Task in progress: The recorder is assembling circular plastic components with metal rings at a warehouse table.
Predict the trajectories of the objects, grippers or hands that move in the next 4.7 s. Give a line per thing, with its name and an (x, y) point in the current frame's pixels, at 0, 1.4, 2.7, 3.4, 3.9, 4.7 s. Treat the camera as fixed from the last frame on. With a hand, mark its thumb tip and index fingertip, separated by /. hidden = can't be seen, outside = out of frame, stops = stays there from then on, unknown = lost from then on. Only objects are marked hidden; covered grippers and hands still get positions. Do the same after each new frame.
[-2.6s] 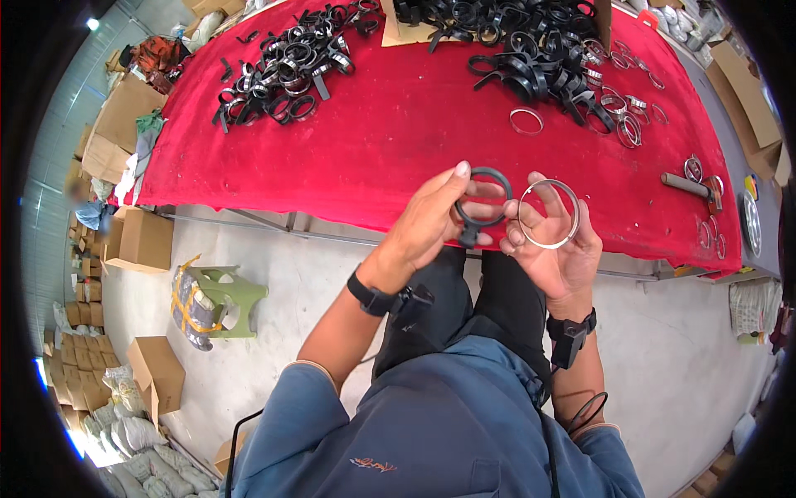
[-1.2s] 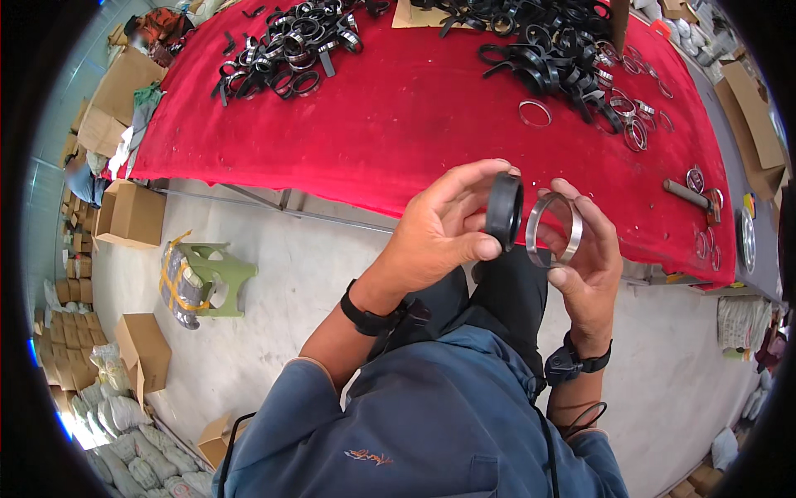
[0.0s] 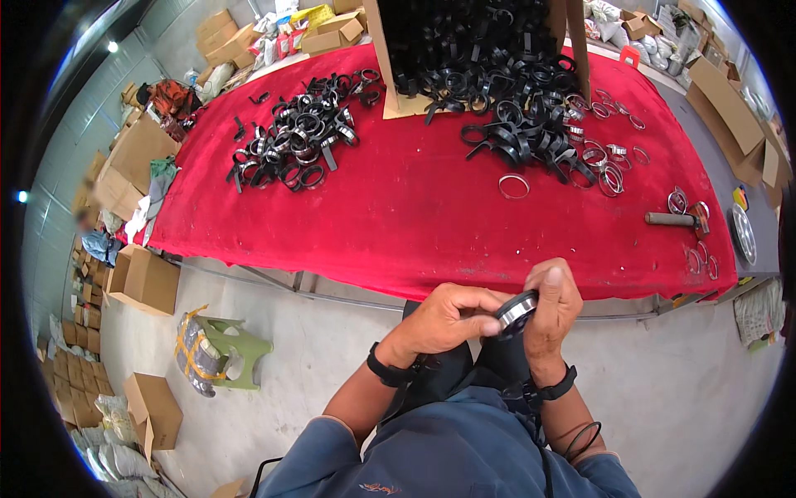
black plastic ring with lever: (516, 311) (301, 138) hidden hidden hidden hidden
silver metal ring: (517, 312) (301, 136) hidden hidden hidden hidden
black plastic ring with lever: hidden hidden (445, 163) (496, 277) (446, 261) (435, 275)
silver metal ring: (514, 187) (514, 187) (514, 187) (514, 187) (509, 187) (546, 221)
left hand: (500, 330)/(509, 312) (303, 145)/(318, 147) (439, 182)/(441, 175) (477, 276)/(488, 251) (421, 261)/(440, 236) (408, 272)/(430, 250)
right hand: (550, 268)/(528, 286) (567, 252)/(544, 264) (560, 238)/(559, 243) (519, 260)/(494, 254) (504, 199)/(508, 179) (543, 210)/(557, 199)

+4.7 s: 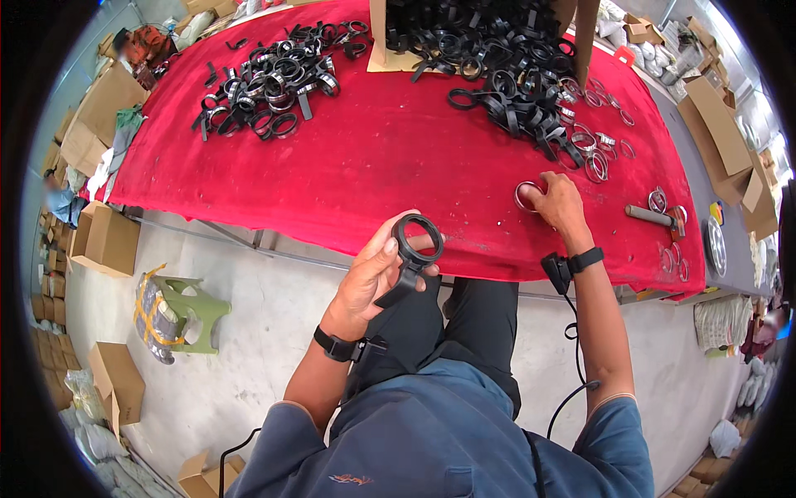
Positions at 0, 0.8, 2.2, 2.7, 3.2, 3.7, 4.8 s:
black plastic ring with lever: (418, 240) (435, 261) (470, 279) (482, 294) (491, 292) (483, 294) (492, 271)
silver metal ring: (530, 197) (538, 229) (538, 279) (534, 305) (513, 289) (496, 293) (494, 264)
left hand: (391, 235)/(413, 212) (409, 262)/(434, 219) (471, 308)/(466, 235) (477, 338)/(478, 246) (472, 332)/(483, 252) (468, 321)/(490, 263) (481, 253)/(472, 261)
right hand: (529, 185)/(543, 177) (580, 201)/(513, 193) (568, 294)/(542, 234) (531, 351)/(550, 278) (495, 333)/(513, 273) (481, 327)/(501, 270) (533, 232)/(512, 260)

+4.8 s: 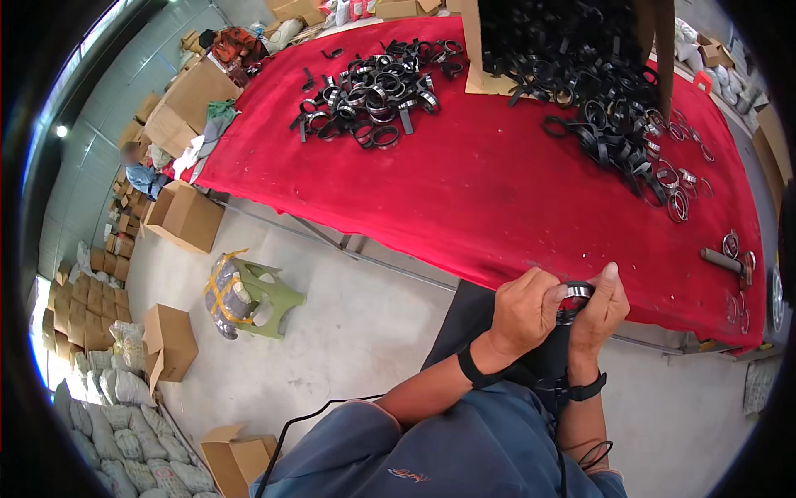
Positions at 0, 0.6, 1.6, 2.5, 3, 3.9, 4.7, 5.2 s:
black plastic ring with lever: (571, 300) (558, 290) hidden hidden hidden hidden hidden hidden
silver metal ring: (573, 294) (561, 284) hidden hidden hidden hidden hidden hidden
black plastic ring with lever: (556, 127) (556, 127) (556, 127) (556, 127) (556, 126) (548, 217) (564, 282) (574, 293)
silver metal ring: hidden hidden (677, 206) (627, 258) (613, 249) (615, 266) (611, 325) (618, 305)
left hand: (563, 281)/(553, 288) (558, 285)/(545, 283) (482, 171)/(480, 166) (534, 206)/(532, 189) (549, 137)/(544, 108) (535, 225)/(549, 190) (550, 297)/(561, 237) (559, 318)/(569, 252)
right hand: (613, 266)/(590, 292) (596, 255)/(579, 286) (671, 215)/(686, 190) (639, 284)/(640, 230) (612, 256)/(624, 235) (647, 271)/(623, 236) (623, 369)/(638, 291) (641, 331)/(623, 265)

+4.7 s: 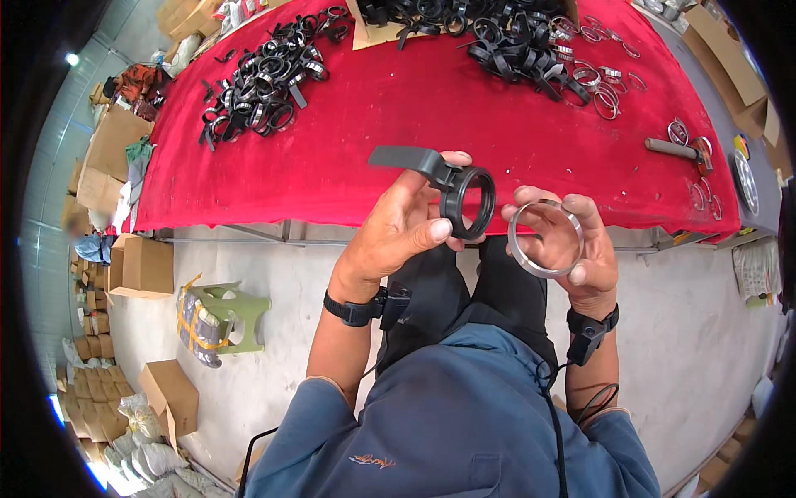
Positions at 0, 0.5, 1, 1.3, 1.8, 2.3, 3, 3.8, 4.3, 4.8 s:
black plastic ring with lever: (468, 203) (486, 212) (516, 232) (516, 240) (514, 236) (518, 231) (522, 237) (528, 248) (521, 225) (252, 62)
silver metal ring: (545, 238) (548, 213) (547, 245) (534, 248) (529, 237) (530, 230) (523, 236) (530, 244) (519, 218) (250, 60)
left hand: (455, 224)/(461, 158) (478, 245)/(473, 171) (492, 249)/(535, 232) (493, 253)/(531, 243) (486, 250)/(528, 241) (481, 246)/(522, 225) (509, 268)/(506, 234) (508, 208)/(495, 236) (518, 219)/(503, 214) (246, 72)/(264, 77)
right hand: (577, 284)/(565, 191) (583, 237)/(544, 169) (576, 240)/(529, 207) (555, 244)/(521, 217) (547, 238)/(517, 206) (542, 239)/(515, 203) (561, 189)/(538, 209) (570, 189)/(549, 229) (564, 172)/(542, 211) (580, 186)/(546, 199)

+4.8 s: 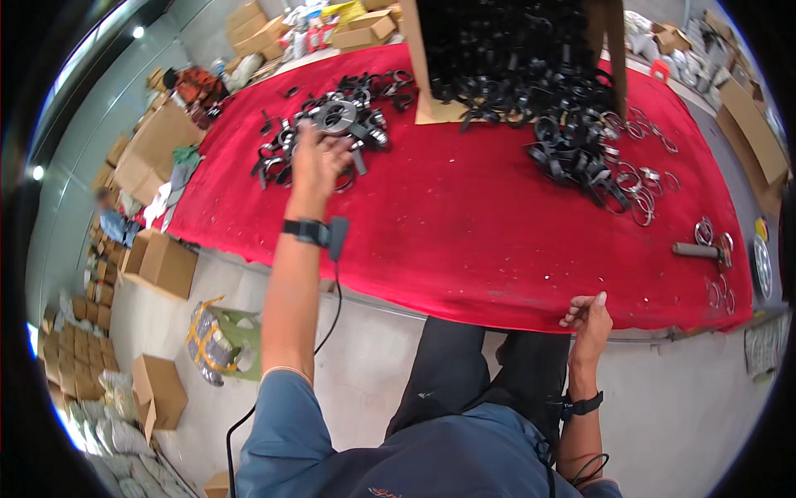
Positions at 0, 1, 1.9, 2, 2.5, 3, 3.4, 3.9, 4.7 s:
black plastic ring with lever: hidden (533, 169) (553, 295) (555, 327) (537, 367) (506, 335) (507, 322) (494, 323) (521, 333)
silver metal ring: hidden (641, 236) (623, 280) (623, 280) (623, 280) (618, 268) (599, 299) (565, 337) (536, 336)
left hand: (328, 127)/(343, 136) (525, 153)/(518, 152) (491, 301)/(503, 284) (489, 300)/(513, 294) (514, 356)/(553, 339) (497, 354)/(507, 295) (491, 341)/(497, 276) (482, 347)/(491, 278) (513, 368)/(519, 297)
right hand: (613, 297)/(581, 305) (641, 242)/(644, 236) (556, 330)/(557, 262) (563, 363)/(555, 283) (570, 366)/(555, 295) (606, 280)/(616, 244) (644, 298)/(596, 249) (581, 376)/(572, 289) (525, 368)/(546, 299)

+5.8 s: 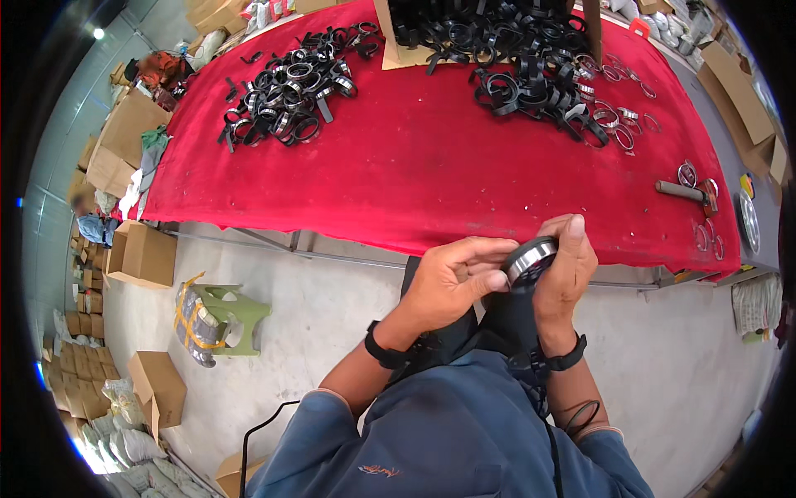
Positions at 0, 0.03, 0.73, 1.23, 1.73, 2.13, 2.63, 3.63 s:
black plastic ring with lever: (530, 261) (529, 259) (526, 261) (534, 252) (314, 67) hidden hidden hidden
silver metal ring: (531, 260) (529, 258) (528, 253) (534, 243) (312, 63) hidden hidden hidden
black plastic ring with lever: (501, 88) (501, 88) (501, 88) (501, 88) (501, 88) (501, 88) (506, 81) (450, 202)
silver metal ring: hidden hidden hidden hidden hidden hidden (620, 144) (579, 202)
silver metal ring: hidden hidden hidden hidden hidden hidden (621, 148) (582, 205)
left hand: (501, 282)/(512, 243) (498, 273)/(509, 240) (504, 228)/(500, 246) (522, 229)/(512, 239) (278, 74)/(304, 74) (406, 85)/(401, 83) (499, 110)/(490, 101) (451, 222)/(446, 206)
right hand: (574, 218)/(539, 237) (577, 216)/(545, 237) (576, 211)/(549, 248) (579, 204)/(554, 241) (584, 227)/(546, 244) (600, 209)/(578, 223) (617, 157)/(622, 153) (577, 220)/(584, 180)

